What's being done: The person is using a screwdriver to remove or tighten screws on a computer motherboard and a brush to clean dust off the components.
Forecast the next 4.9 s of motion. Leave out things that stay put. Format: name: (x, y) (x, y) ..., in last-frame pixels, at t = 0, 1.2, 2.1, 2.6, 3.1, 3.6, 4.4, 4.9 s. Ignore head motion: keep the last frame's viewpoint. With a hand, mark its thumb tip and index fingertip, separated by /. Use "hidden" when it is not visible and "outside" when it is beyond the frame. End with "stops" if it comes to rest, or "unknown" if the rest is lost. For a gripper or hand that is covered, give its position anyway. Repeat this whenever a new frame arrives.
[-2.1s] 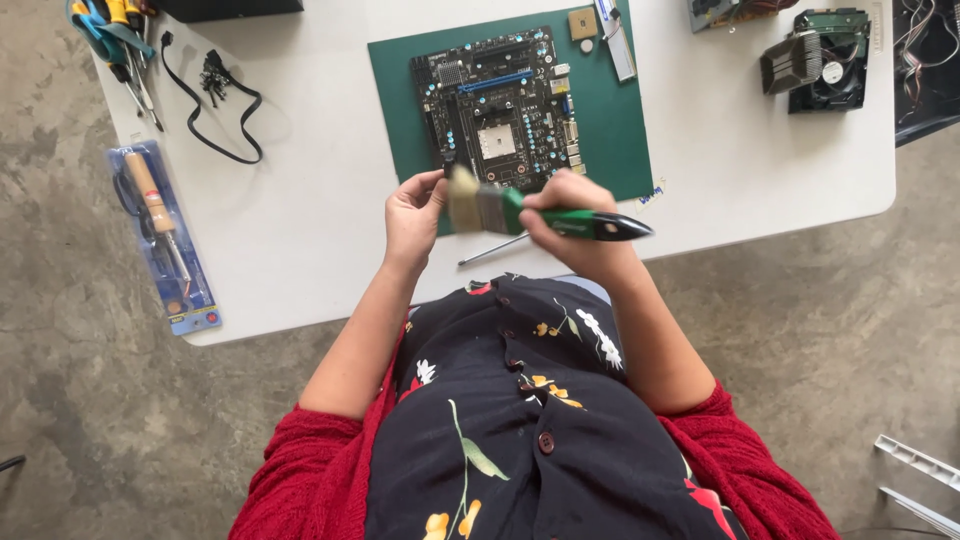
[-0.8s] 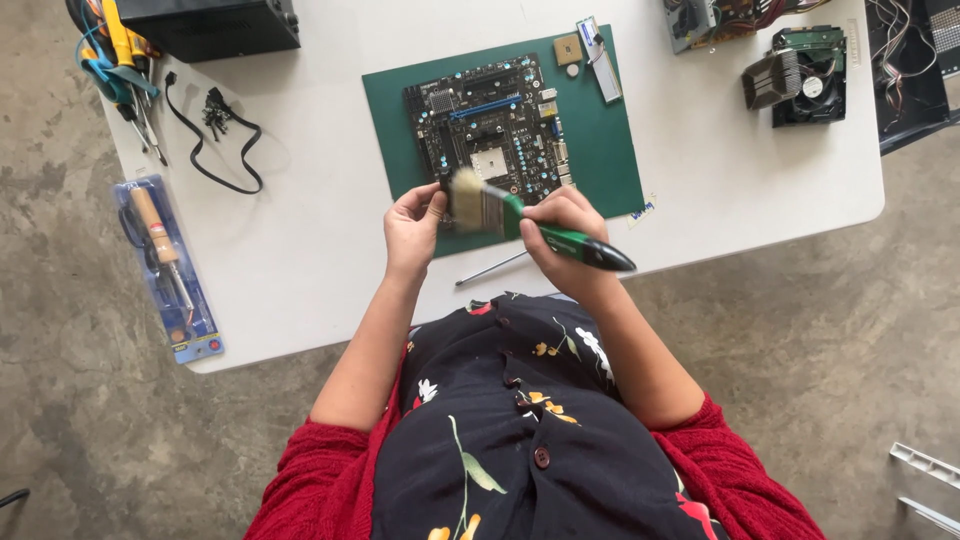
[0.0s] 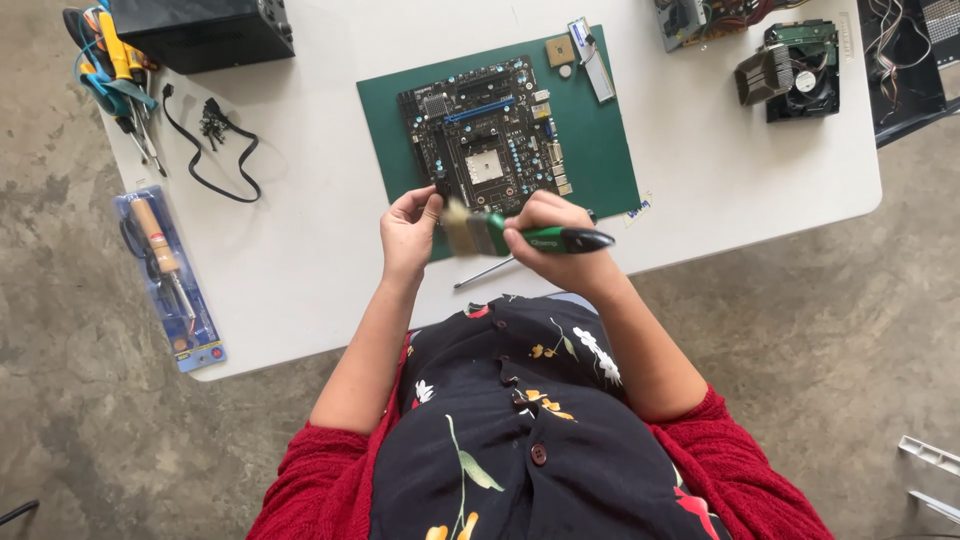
green-handled paintbrush: (522, 237) (543, 241) (505, 248) (697, 171) (772, 183) (746, 137) (649, 211) (649, 211)
screwdriver with dark clear handle: (506, 262) (506, 262) (506, 262) (506, 262) (506, 262) (506, 262) (586, 234) (546, 150)
small black plastic bracket: (441, 192) hidden (439, 184) (485, 168) (605, 130) (611, 117) stops
left hand: (438, 195)/(436, 188) (446, 200)/(454, 194) (436, 190)/(457, 174) (492, 185)/(482, 162) (574, 122)/(594, 130) (554, 149)/(575, 126) (478, 224)/(482, 207) (473, 165)/(480, 148)
right hand: (506, 233)/(512, 232) (524, 218)/(525, 214) (509, 237)/(513, 234) (588, 205)/(590, 200) (710, 221)/(708, 220) (665, 198)/(703, 178) (604, 239)/(612, 207) (575, 114)/(597, 89)

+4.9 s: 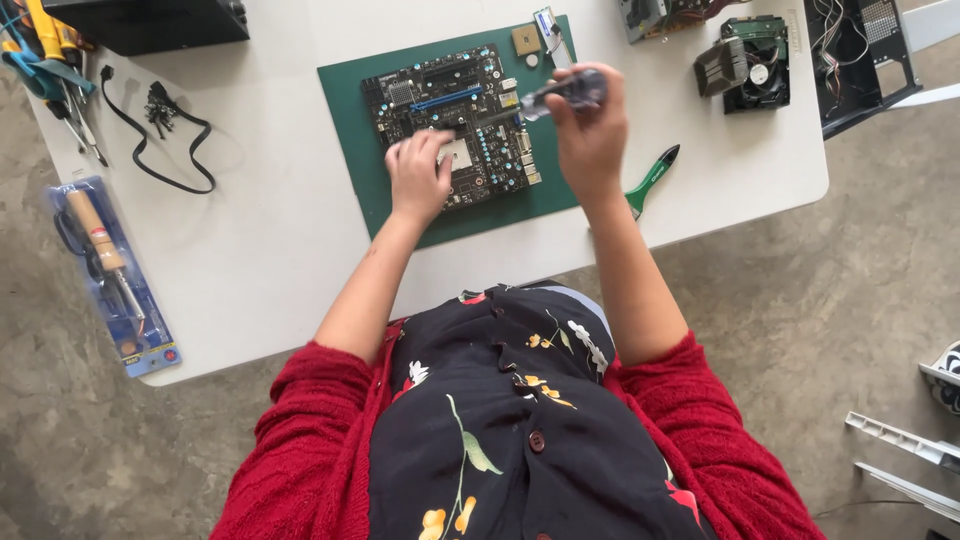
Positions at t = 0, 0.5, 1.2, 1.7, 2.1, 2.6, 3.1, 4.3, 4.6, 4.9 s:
screwdriver with dark clear handle: (537, 104) (495, 75) (484, 71) (485, 61) (478, 70) (473, 60) (466, 63) (465, 51) stops
left hand: (447, 156)/(453, 138) (475, 100)/(482, 96) (469, 104)/(471, 106) (484, 116)/(468, 61) (474, 100)/(468, 26) (479, 84)/(481, 44) (487, 82)/(478, 27) (480, 70)/(469, 35) (476, 56)/(477, 15) (488, 65)/(475, 46)
right hand: (551, 99)/(572, 74) (484, 64)/(507, 41) (465, 79)/(486, 54) (467, 79)/(473, 51) (478, 90)/(455, 55) (500, 50)/(451, 19) (499, 53)/(441, 6) (473, 34)/outside (448, 62)/outside (469, 39)/(490, 0)

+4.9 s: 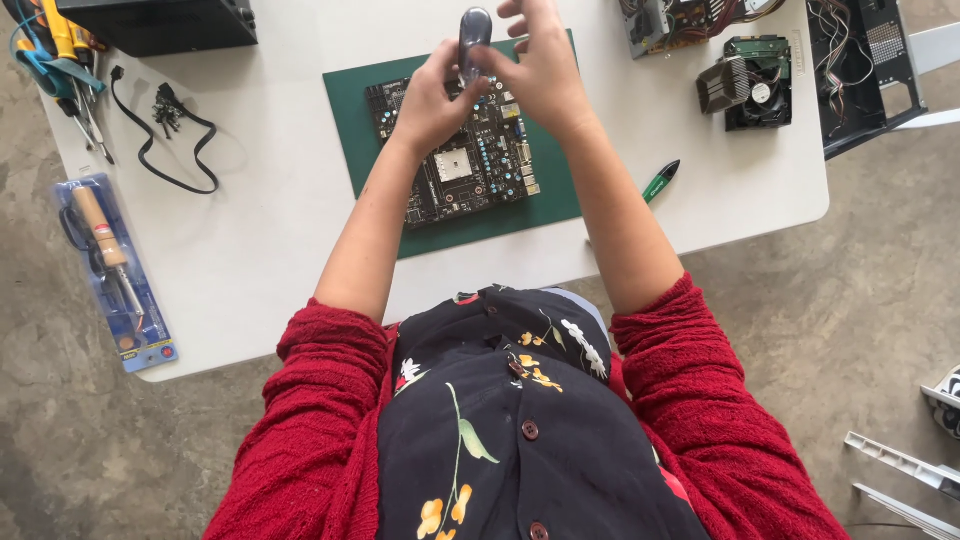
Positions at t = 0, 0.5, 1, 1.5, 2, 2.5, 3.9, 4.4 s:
screwdriver with dark clear handle: (471, 60) (474, 55) (473, 61) (468, 69) (488, 54) (521, 59) (606, 204) (623, 227)
left hand: (493, 76)/(481, 57) (501, 68)/(493, 32) (485, 69)/(483, 47) (477, 63)/(478, 68) (482, 79)/(468, 64) (458, 119)/(470, 116) (471, 108)/(469, 107) (479, 54)/(487, 61)
right hand: (475, 50)/(497, 12) (453, 59)/(462, 2) (445, 66)/(446, 26) (437, 83)/(439, 31) (456, 54)/outside (523, 23)/(542, 7) (660, 223)/(648, 234) (676, 250)/(659, 252)

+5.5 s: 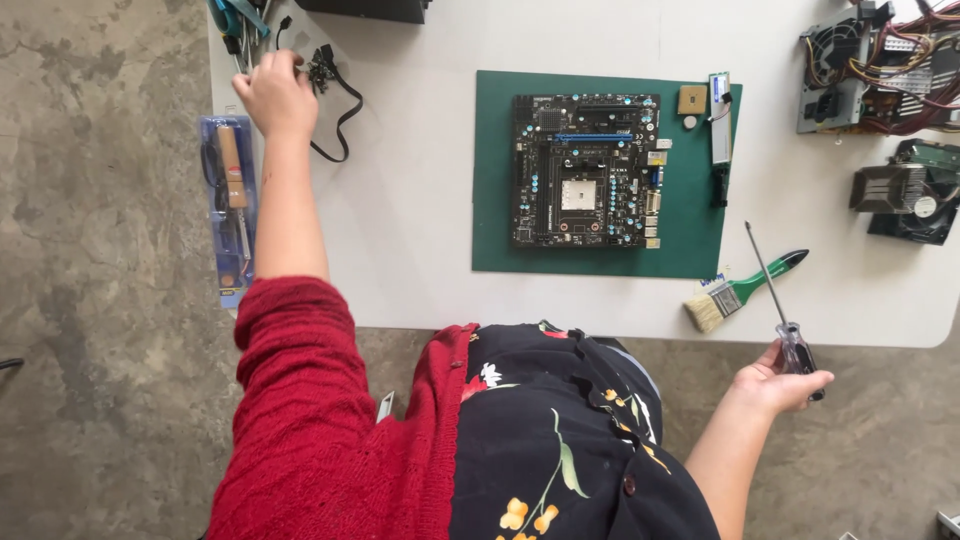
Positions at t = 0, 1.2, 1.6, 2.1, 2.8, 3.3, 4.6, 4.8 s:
screwdriver with dark clear handle: (785, 321) (619, 159) (611, 148) (618, 140) (618, 135) (619, 129) (603, 133) (603, 134)
left hand: (300, 72)/(300, 58) (566, 155)/(577, 152) (563, 152)/(576, 150) (616, 155)/(621, 94) (634, 144)/(634, 116) (627, 151)/(639, 103) (600, 139)/(604, 114) (598, 133)/(603, 110)
right hand: (835, 376)/(811, 389) (621, 148)/(660, 127) (597, 149)/(629, 128) (609, 141)/(637, 116) (604, 154)/(629, 138) (604, 150)/(634, 127) (631, 117)/(628, 90) (586, 159)/(601, 87)

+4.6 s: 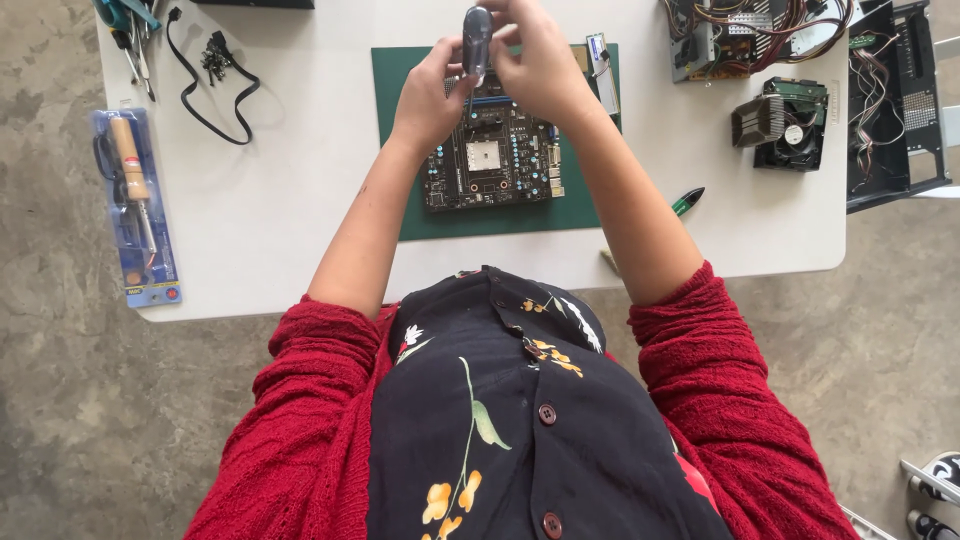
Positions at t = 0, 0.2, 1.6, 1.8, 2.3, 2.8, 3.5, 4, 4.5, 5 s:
screwdriver with dark clear handle: (475, 63) (477, 65) (484, 63) (502, 50) (547, 61) (528, 68) (505, 79) (495, 73) (479, 56) (488, 60)
left hand: (478, 74)/(476, 49) (480, 75)/(483, 54) (507, 91)/(495, 41) (468, 107)/(470, 71) (479, 141)/(475, 119) (477, 135)/(472, 122) (474, 132)/(474, 121) (507, 89)/(501, 39) (484, 77)/(497, 45) (490, 77)/(501, 47)
right hand: (492, 37)/(482, 10) (456, 79)/(453, 4) (459, 62)/(478, 28) (485, 37)/(520, 28) (533, 41)/(562, 14) (520, 51)/(553, 17) (500, 85)/(511, 39) (516, 81)/(491, 60) (479, 54)/(482, 15) (488, 57)/(492, 27)

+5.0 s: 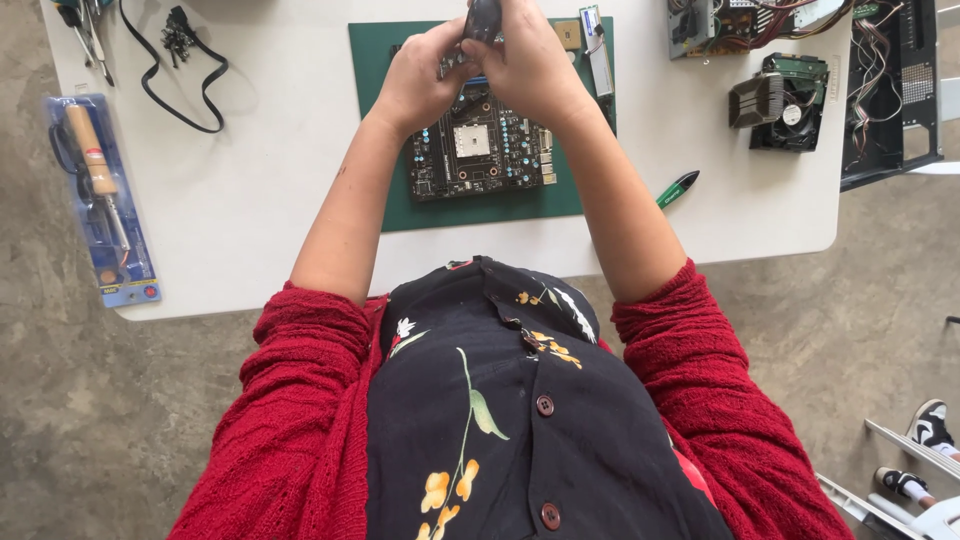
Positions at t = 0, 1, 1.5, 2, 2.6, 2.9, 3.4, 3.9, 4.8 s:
screwdriver with dark clear handle: (474, 45) (464, 45) (474, 40) (474, 46) (523, 36) (592, 57) (617, 217) (595, 215) (562, 193)
left hand: (477, 63)/(488, 31) (467, 53)/(470, 7) (478, 55)/(478, 13) (477, 63)/(469, 16) (455, 104)/(466, 74) (441, 114)/(450, 112) (331, 152)/(334, 144) (158, 45)/(162, 33) (469, 102)/(466, 90)
right hand: (473, 43)/(477, 10) (483, 18)/outside (480, 27)/outside (480, 25)/(500, 17) outside/(538, 4) (649, 21)/(670, 12) (657, 236)/(634, 235) (629, 254)/(610, 242) (553, 236)/(569, 234)

